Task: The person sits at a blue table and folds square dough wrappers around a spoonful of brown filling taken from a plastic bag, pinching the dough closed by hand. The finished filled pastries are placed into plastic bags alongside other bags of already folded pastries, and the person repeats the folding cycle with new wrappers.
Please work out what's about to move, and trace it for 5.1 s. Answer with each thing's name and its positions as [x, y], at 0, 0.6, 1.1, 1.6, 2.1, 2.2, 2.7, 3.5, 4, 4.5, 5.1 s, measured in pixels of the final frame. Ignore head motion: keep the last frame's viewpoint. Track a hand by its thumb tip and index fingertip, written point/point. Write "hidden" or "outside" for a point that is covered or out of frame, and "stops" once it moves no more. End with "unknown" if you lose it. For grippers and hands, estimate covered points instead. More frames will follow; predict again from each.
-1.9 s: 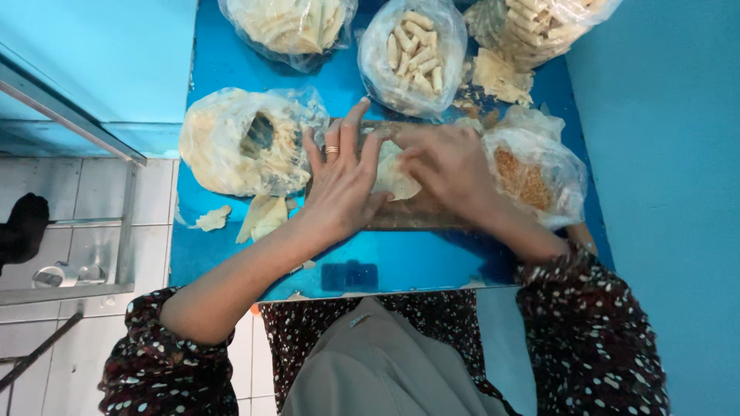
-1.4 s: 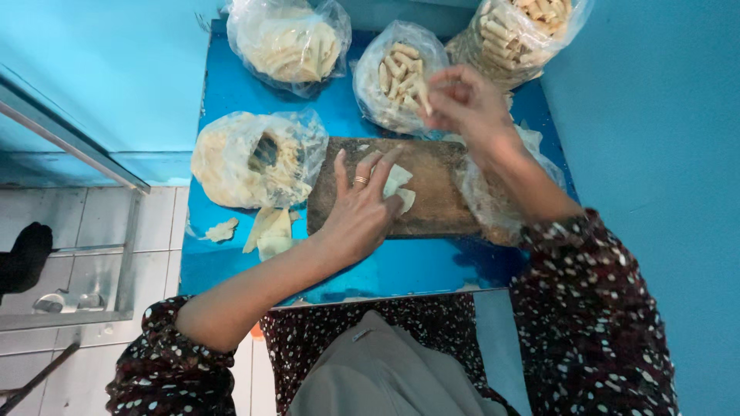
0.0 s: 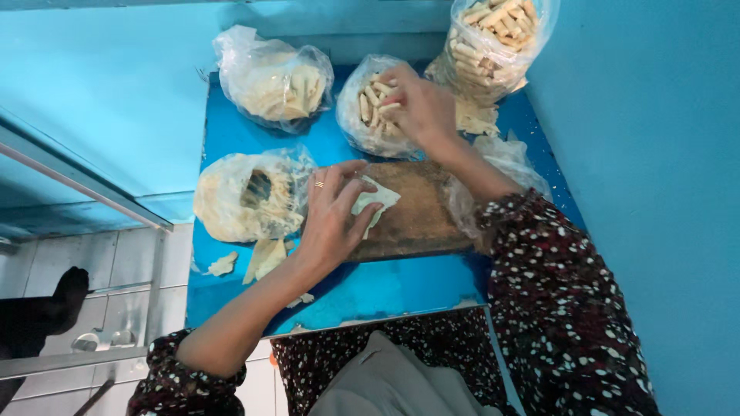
small rolled pastry: [391, 109] [432, 264] [437, 264] [428, 250] [425, 247] [430, 250] [438, 251] [433, 259] [427, 96] hidden hidden
knife with wooden handle: [574, 254] [574, 254] [556, 257] [538, 261] [520, 264] [505, 272] [494, 293] [542, 314] hidden hidden [616, 265]
flat pale dough wrapper: [375, 199] [397, 210] stops
left hand: [376, 208]/[369, 191] [424, 282]/[428, 251] [429, 275]/[422, 263] [427, 257]/[418, 243] [428, 251]/[418, 244] [429, 256]/[419, 250] [441, 257]/[430, 253] [431, 262]/[419, 265] [429, 118]/[427, 111] [397, 125]/[400, 113] [277, 298]/[254, 281]
right hand: [375, 107]/[375, 69] [446, 261]/[431, 220] [556, 243]/[573, 223] [576, 249]/[583, 215] [549, 311]/[577, 279] [533, 318]/[548, 287] [519, 336]/[531, 304] [563, 356]/[573, 320] [608, 248]/[647, 216] [579, 233]/[630, 184] [424, 216]/[413, 148]

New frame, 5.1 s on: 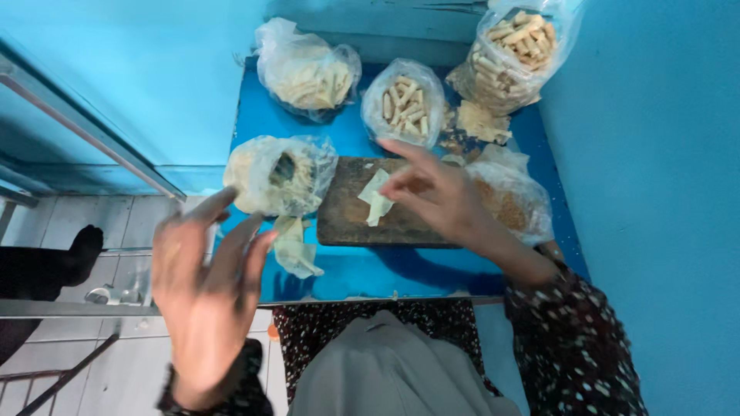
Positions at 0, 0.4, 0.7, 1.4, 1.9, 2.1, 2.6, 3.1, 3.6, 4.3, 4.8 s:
creased pale dough wrapper: [377, 207] [377, 207] [377, 207] [386, 240] [392, 272] [407, 271] [383, 228] [385, 228] [385, 239] [382, 229] [386, 232]
left hand: [267, 241]/[251, 225] [329, 265]/[320, 251] [380, 224]/[364, 208] [374, 233]/[387, 236] [389, 267]/[391, 266] [397, 278]/[394, 272] [338, 229]/[336, 215] [379, 243]/[374, 223] [365, 228]/[365, 208] [355, 258]/[361, 231] [380, 250]/[366, 240]
right hand: [397, 196]/[392, 138] [498, 179]/[514, 137] [485, 206]/[498, 177] [417, 245]/[420, 194] [398, 262]/[402, 223] [417, 254]/[421, 216] [385, 259]/[389, 233] [471, 242]/[477, 223] [398, 254]/[400, 225] [403, 236]/[392, 217] [489, 237]/[489, 215]

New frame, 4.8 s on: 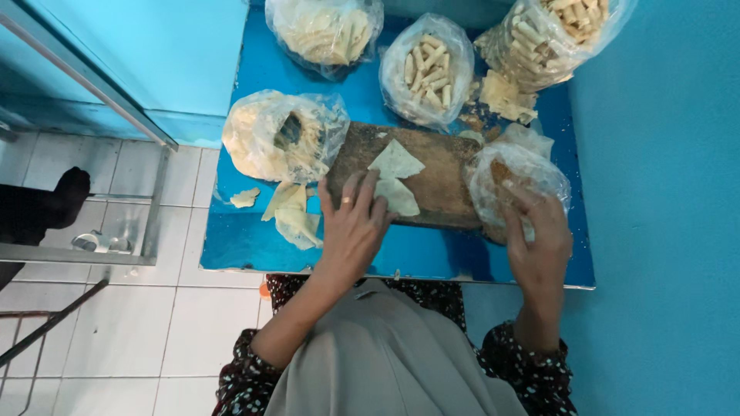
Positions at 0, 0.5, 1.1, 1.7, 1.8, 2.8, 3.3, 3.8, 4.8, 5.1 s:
creased pale dough wrapper: [397, 196] [394, 205] [392, 202] [397, 201] [397, 201] [385, 194] [393, 196] [391, 194] [378, 187] [384, 189]
left hand: [390, 214]/[377, 203] [393, 225]/[376, 218] [391, 228]/[378, 210] [375, 212]/[379, 195] [376, 208]/[374, 199] [367, 201]/[361, 196] [372, 199]/[377, 189] [365, 197]/[369, 184] [360, 191]/[360, 178] [361, 191]/[353, 182]
right hand: [507, 211]/[512, 188] [427, 198]/[428, 174] [465, 187]/[475, 160] [501, 183]/[511, 149] [507, 177]/[509, 142] [400, 208]/[396, 182] [410, 218]/[417, 180] [508, 189]/[516, 151] [385, 195]/[384, 169] [403, 191]/[411, 164]

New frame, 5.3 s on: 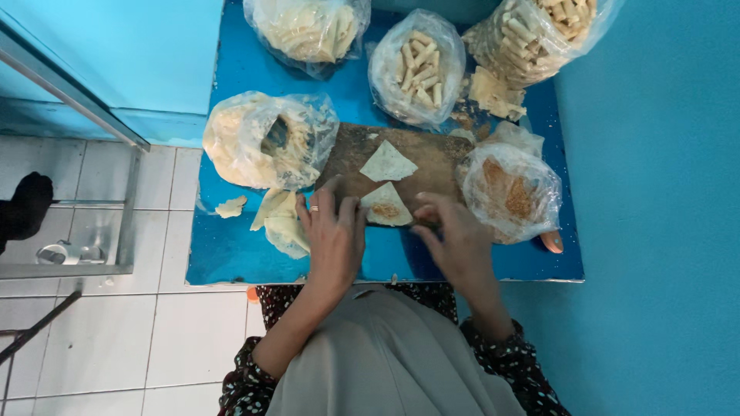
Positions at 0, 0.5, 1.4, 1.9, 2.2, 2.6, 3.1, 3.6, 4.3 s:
creased pale dough wrapper: [385, 206] [389, 207] [384, 201] [385, 201] [382, 196] [377, 197] [375, 195] [373, 182] [377, 182]
left hand: [362, 210]/[354, 202] [372, 212]/[371, 205] [378, 213]/[377, 205] [367, 214]/[369, 202] [374, 205]/[370, 194] [363, 210]/[363, 206] [368, 194]/[364, 186] [369, 196]/[361, 194] [367, 184]/[364, 180]
right hand: [415, 227]/[421, 194] [410, 219]/[411, 199] [389, 214]/[394, 201] [388, 227]/[394, 205] [385, 207]/[391, 182] [385, 214]/[390, 193] [384, 195]/[385, 180] [378, 195]/[383, 172] [383, 184]/[385, 163]

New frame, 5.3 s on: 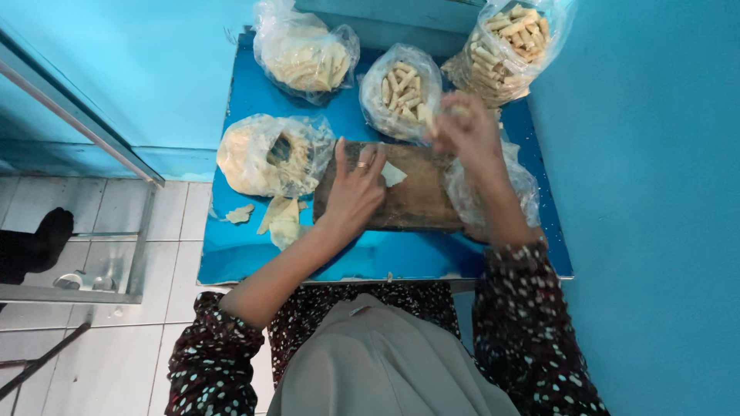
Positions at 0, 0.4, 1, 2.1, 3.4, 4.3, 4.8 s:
flat pale dough wrapper: [391, 174] [391, 174] [405, 161] [349, 175] [370, 187] [349, 176] [367, 174]
left hand: [373, 185]/[371, 177] [359, 200]/[358, 187] [379, 161]/[376, 153] [344, 197]/[342, 189] [364, 215]/[368, 189] [343, 188]/[331, 185] [352, 187]/[347, 184]
right hand: [437, 114]/[441, 96] [466, 122]/[478, 93] [491, 207]/[496, 179] [411, 176]/[423, 152] [408, 206]/[421, 182] [470, 217]/[488, 201] [481, 227]/[497, 209]

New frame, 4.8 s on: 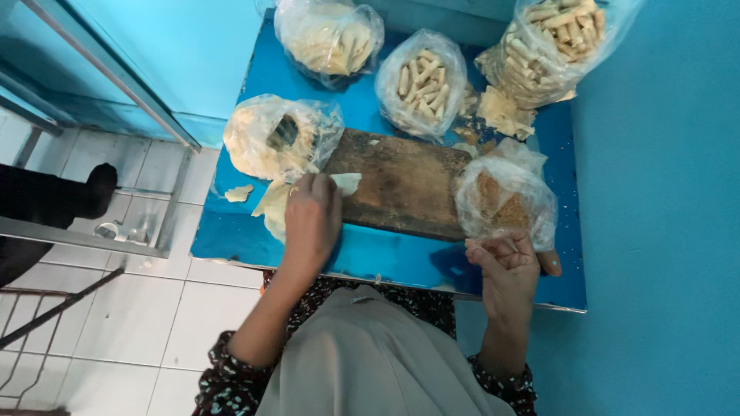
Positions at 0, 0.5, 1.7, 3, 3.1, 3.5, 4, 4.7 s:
flat pale dough wrapper: [343, 184] [369, 180] [337, 183] [339, 192] [339, 192] [339, 192] [327, 191] [334, 190]
left hand: [338, 191]/[332, 187] [354, 175]/[355, 157] [319, 194]/[322, 182] [313, 198]/[307, 191] [314, 200]/[309, 193] [311, 201]/[302, 192] [302, 203]/[299, 200] [310, 197]/[308, 193]
right hand: [475, 251]/[496, 234] [470, 263]/[485, 254] [350, 197]/[342, 182] [504, 210]/[517, 194] [489, 203]/[500, 190] [479, 190]/[494, 176] [335, 197]/[347, 176] [353, 196]/[359, 176]

